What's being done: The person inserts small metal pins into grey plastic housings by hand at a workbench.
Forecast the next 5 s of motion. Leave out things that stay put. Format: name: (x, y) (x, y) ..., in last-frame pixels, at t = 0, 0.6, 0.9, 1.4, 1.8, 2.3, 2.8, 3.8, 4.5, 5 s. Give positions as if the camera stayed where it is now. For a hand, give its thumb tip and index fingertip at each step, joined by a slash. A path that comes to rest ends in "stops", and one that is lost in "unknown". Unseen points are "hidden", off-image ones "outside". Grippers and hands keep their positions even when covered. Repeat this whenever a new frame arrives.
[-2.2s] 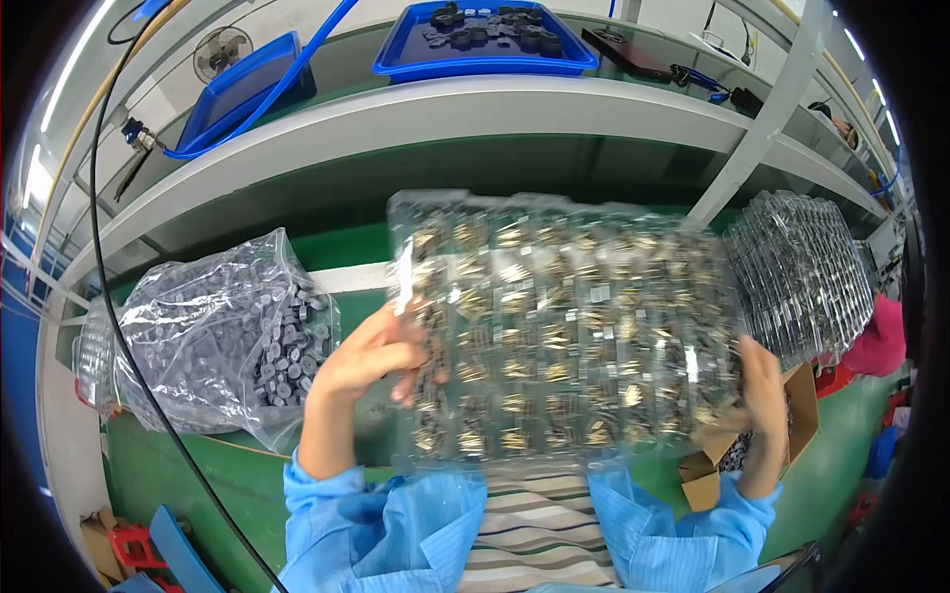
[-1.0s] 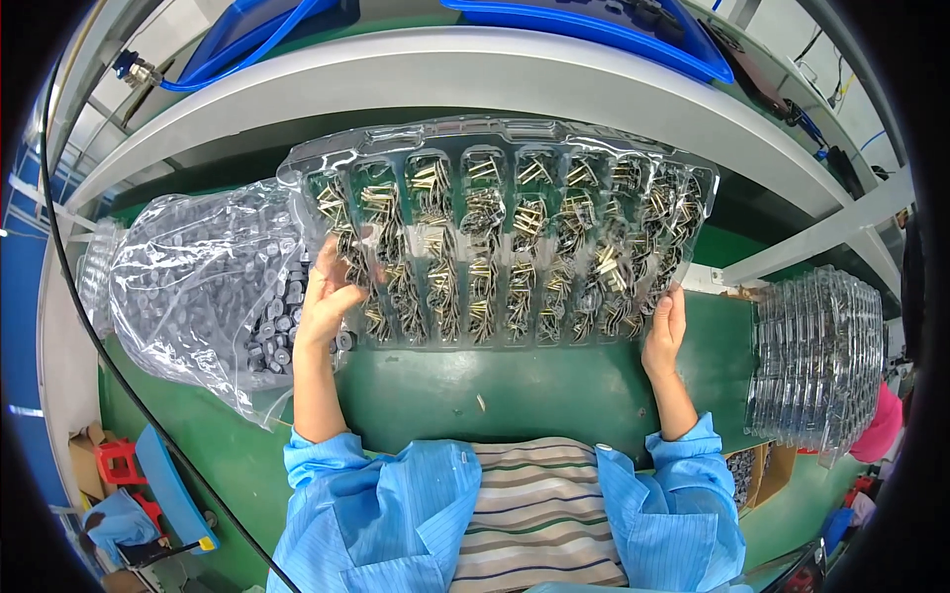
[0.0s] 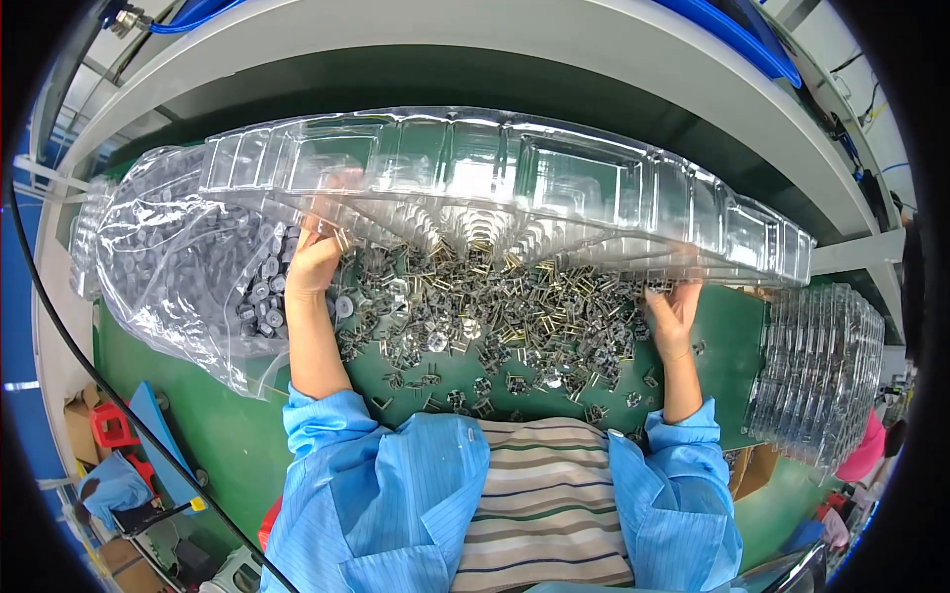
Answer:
clear plastic compartment tray: (505, 193) (500, 240) (477, 150) (552, 117) (564, 178) (614, 218) (298, 404) (71, 186) (91, 111) (112, 113)
left hand: (340, 247)/(341, 175) (306, 264)/(310, 194) (246, 256)/(292, 181) (333, 196)/(317, 151) (325, 201)/(304, 161) (385, 309)/(373, 267) (243, 440)/(224, 417) (68, 251)/(77, 248) (72, 151)/(90, 142) (65, 180)/(73, 161)
right hand: (648, 291)/(686, 244) (692, 289)/(704, 263) (745, 290)/(746, 259) (735, 252)/(723, 240) (704, 290)/(712, 264) (756, 306)/(748, 289) (599, 366)/(591, 277) (621, 336)/(629, 289) (631, 351)/(645, 305) (724, 336)/(720, 323)

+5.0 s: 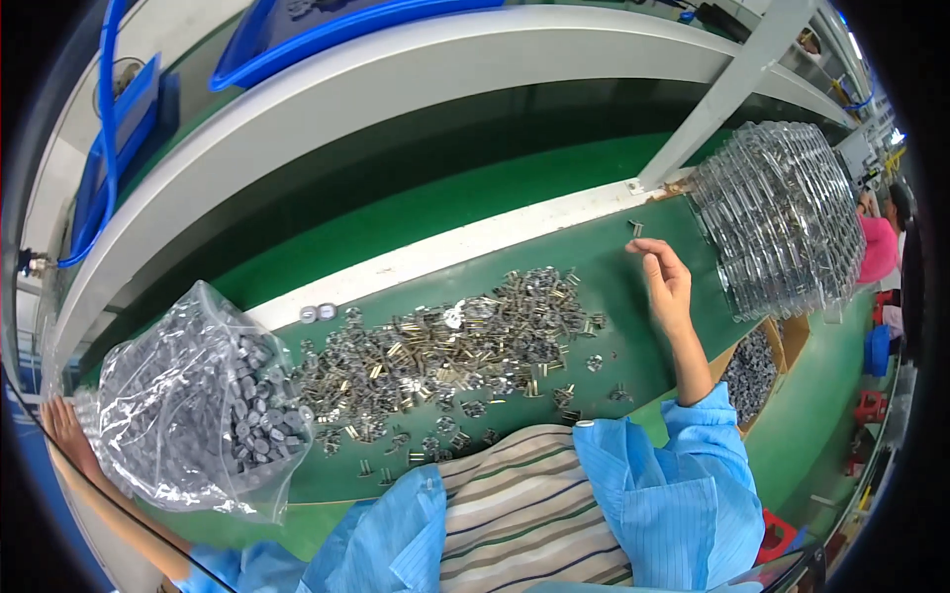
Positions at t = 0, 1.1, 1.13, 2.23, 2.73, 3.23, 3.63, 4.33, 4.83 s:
clear plastic compartment tray: (53, 348) (32, 367) stops
pile of small metal pins: (445, 353) (436, 362) (432, 365) (420, 390) stops
handful of grey plastic housings: hidden (246, 429) (246, 429) (231, 407) (233, 401) (246, 383) (261, 389) (231, 392) (231, 392)
left hand: (47, 420)/(44, 401) (357, 375)/(332, 348) (359, 376)/(335, 349) (252, 393)/(247, 379) (196, 356)/(169, 355) (241, 373)/(222, 357) (260, 383)/(250, 364) (353, 311)/(350, 285) (348, 311)/(348, 290)
right hand: (644, 254)/(635, 244) (472, 275)/(455, 276) (466, 285)/(449, 285) (411, 279)/(401, 300) (412, 280)/(404, 301) (410, 283)/(404, 304) (410, 283)/(403, 301) (373, 315)/(366, 304) (384, 314)/(380, 310)

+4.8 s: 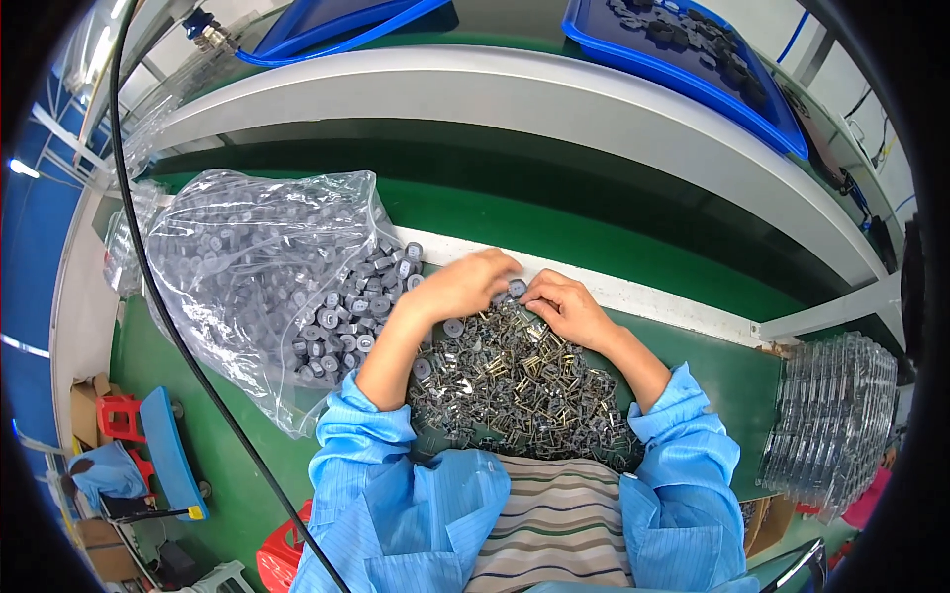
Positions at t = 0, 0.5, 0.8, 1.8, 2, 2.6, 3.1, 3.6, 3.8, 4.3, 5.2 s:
round grey plastic housing: hidden hidden hidden (530, 268) (526, 263) (569, 271) (565, 277) (564, 281) (567, 283) (565, 283) (559, 280)
round grey plastic housing: hidden hidden hidden (542, 244) (541, 246) (543, 265) (541, 275) stops
left hand: (500, 284)/(512, 268) (462, 287)/(460, 257) (475, 301)/(488, 266) (530, 236)/(550, 229) (543, 260)/(557, 233) (555, 274)/(558, 260) (571, 289)/(580, 265) (569, 300)/(580, 264) (571, 302)/(574, 269) (563, 297)/(575, 268) (543, 285)/(576, 264)
right hand: (529, 307)/(526, 301) (519, 311)/(504, 281) (532, 320)/(521, 296) (541, 325)/(546, 311) (553, 322)/(554, 318) (578, 286)/(582, 282) (575, 304)/(579, 294) (581, 288)/(591, 279) (580, 281)/(593, 274) (579, 285)/(592, 276) (566, 282)/(563, 272)

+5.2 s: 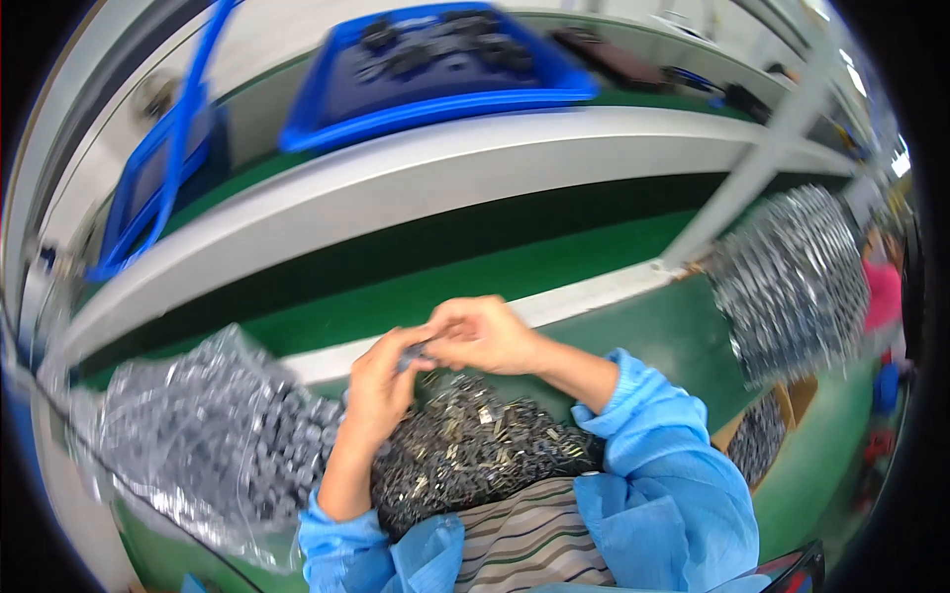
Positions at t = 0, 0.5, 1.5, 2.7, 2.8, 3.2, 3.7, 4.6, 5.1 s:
round grey plastic housing: (423, 350) (486, 259) (564, 242) stops
round grey plastic housing: (405, 360) (392, 351) (368, 333) (401, 334) (400, 333) (403, 336) (405, 335) (409, 334) (421, 333)
left hand: (412, 362)/(426, 330) (373, 334)/(376, 313) (368, 339)/(363, 308) (390, 345)/(381, 311) (390, 346)/(381, 311) (394, 347)/(384, 311) (395, 348)/(386, 312) (398, 348)/(390, 313) (426, 349)/(419, 316)
right hand: (427, 350)/(423, 341) (482, 259)/(484, 255) (422, 370)/(420, 366) (428, 379)/(425, 364) (427, 379)/(425, 364) (429, 378)/(429, 364) (428, 380)/(428, 363) (432, 378)/(435, 364) (448, 321)/(449, 316)

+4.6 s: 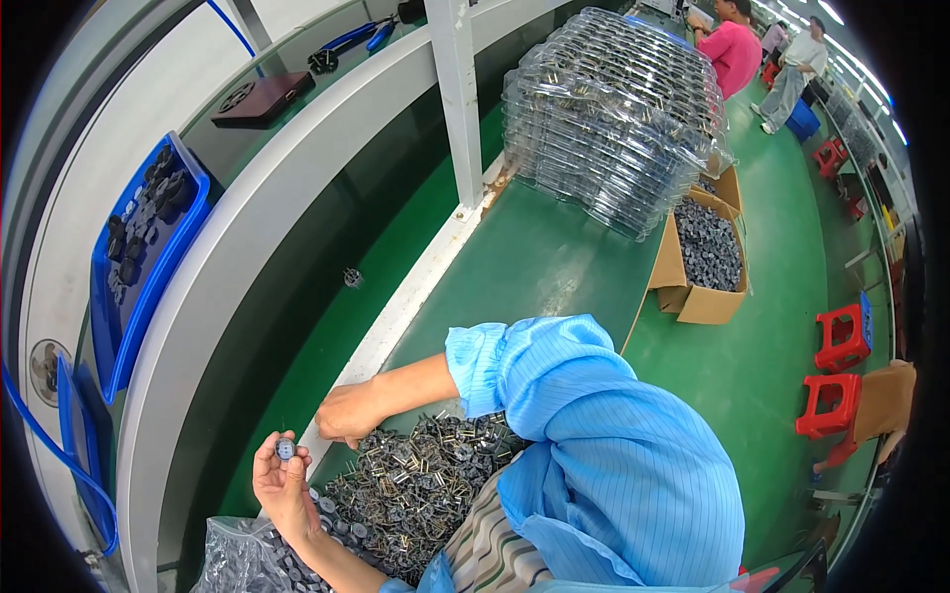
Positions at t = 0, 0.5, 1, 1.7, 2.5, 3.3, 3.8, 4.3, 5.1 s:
round grey plastic housing: (285, 448) (256, 463) (247, 489) (234, 495) (266, 419) (268, 393) stops
round grey plastic housing: hidden hidden hidden hidden hidden (264, 524) (224, 511) (225, 507) (240, 511)
round grey plastic housing: hidden hidden hidden hidden hidden (339, 473) (326, 468) (312, 462) (329, 464)
small metal pin insert: hidden (312, 411) (311, 434) (301, 437) hidden hidden hidden hidden hidden
small metal pin insert: hidden hidden hidden hidden hidden hidden (359, 416) (332, 428) (323, 452)
left hand: (297, 456)/(276, 433) (314, 443)/(292, 422) (319, 441)/(301, 424) (316, 444)/(291, 430) (303, 458)/(266, 440) (331, 480)/(319, 468) (292, 460)/(291, 448) (315, 452)/(308, 430) (340, 460)/(321, 439)
right hand: (358, 447)/(350, 437) (316, 408)/(314, 404) (307, 426)/(306, 421) (301, 431)/(296, 422) (312, 370)/(305, 367) (356, 458)/(351, 453) (365, 417)/(365, 407) (330, 429)/(326, 425) (327, 448)/(316, 446)

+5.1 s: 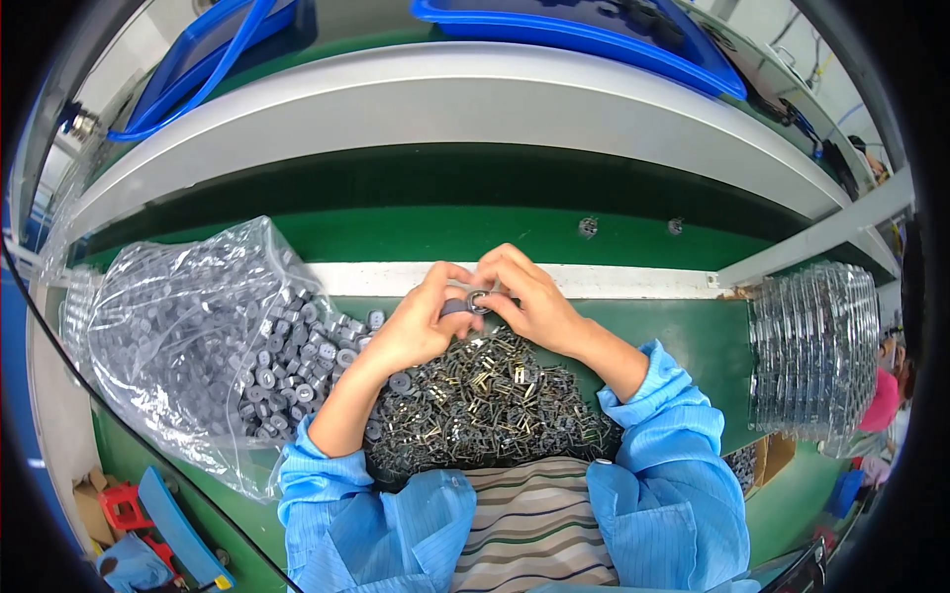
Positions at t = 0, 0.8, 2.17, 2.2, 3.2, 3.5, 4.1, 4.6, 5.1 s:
pile of small metal pins: (487, 406) (487, 406) (487, 406) (487, 406) (487, 406) (487, 406) (487, 406) (487, 406) (477, 387)
round grey plastic housing: (478, 301) (564, 226) (581, 236) stops
round grey plastic housing: (453, 307) (437, 277) (422, 257) (407, 249) (471, 303) (473, 294) (529, 245) stops
small metal pin insert: hidden hidden (443, 251) (443, 251) (476, 302) (478, 290) hidden hidden hidden
left hand: (471, 316)/(478, 284) (451, 289)/(449, 260) (432, 269)/(424, 244) (422, 263)/(413, 237) (479, 326)/(477, 294) (474, 309)/(461, 283) (387, 480)/(344, 430) (432, 486)/(419, 436) (410, 432)/(404, 385)
right hand: (481, 299)/(480, 288) (560, 219)/(560, 217) (497, 262)/(495, 256) (493, 257)/(492, 251) (485, 298)/(491, 291) (487, 288)/(483, 274) (609, 400)/(616, 340) (570, 476)/(577, 418) (523, 374)/(514, 321)

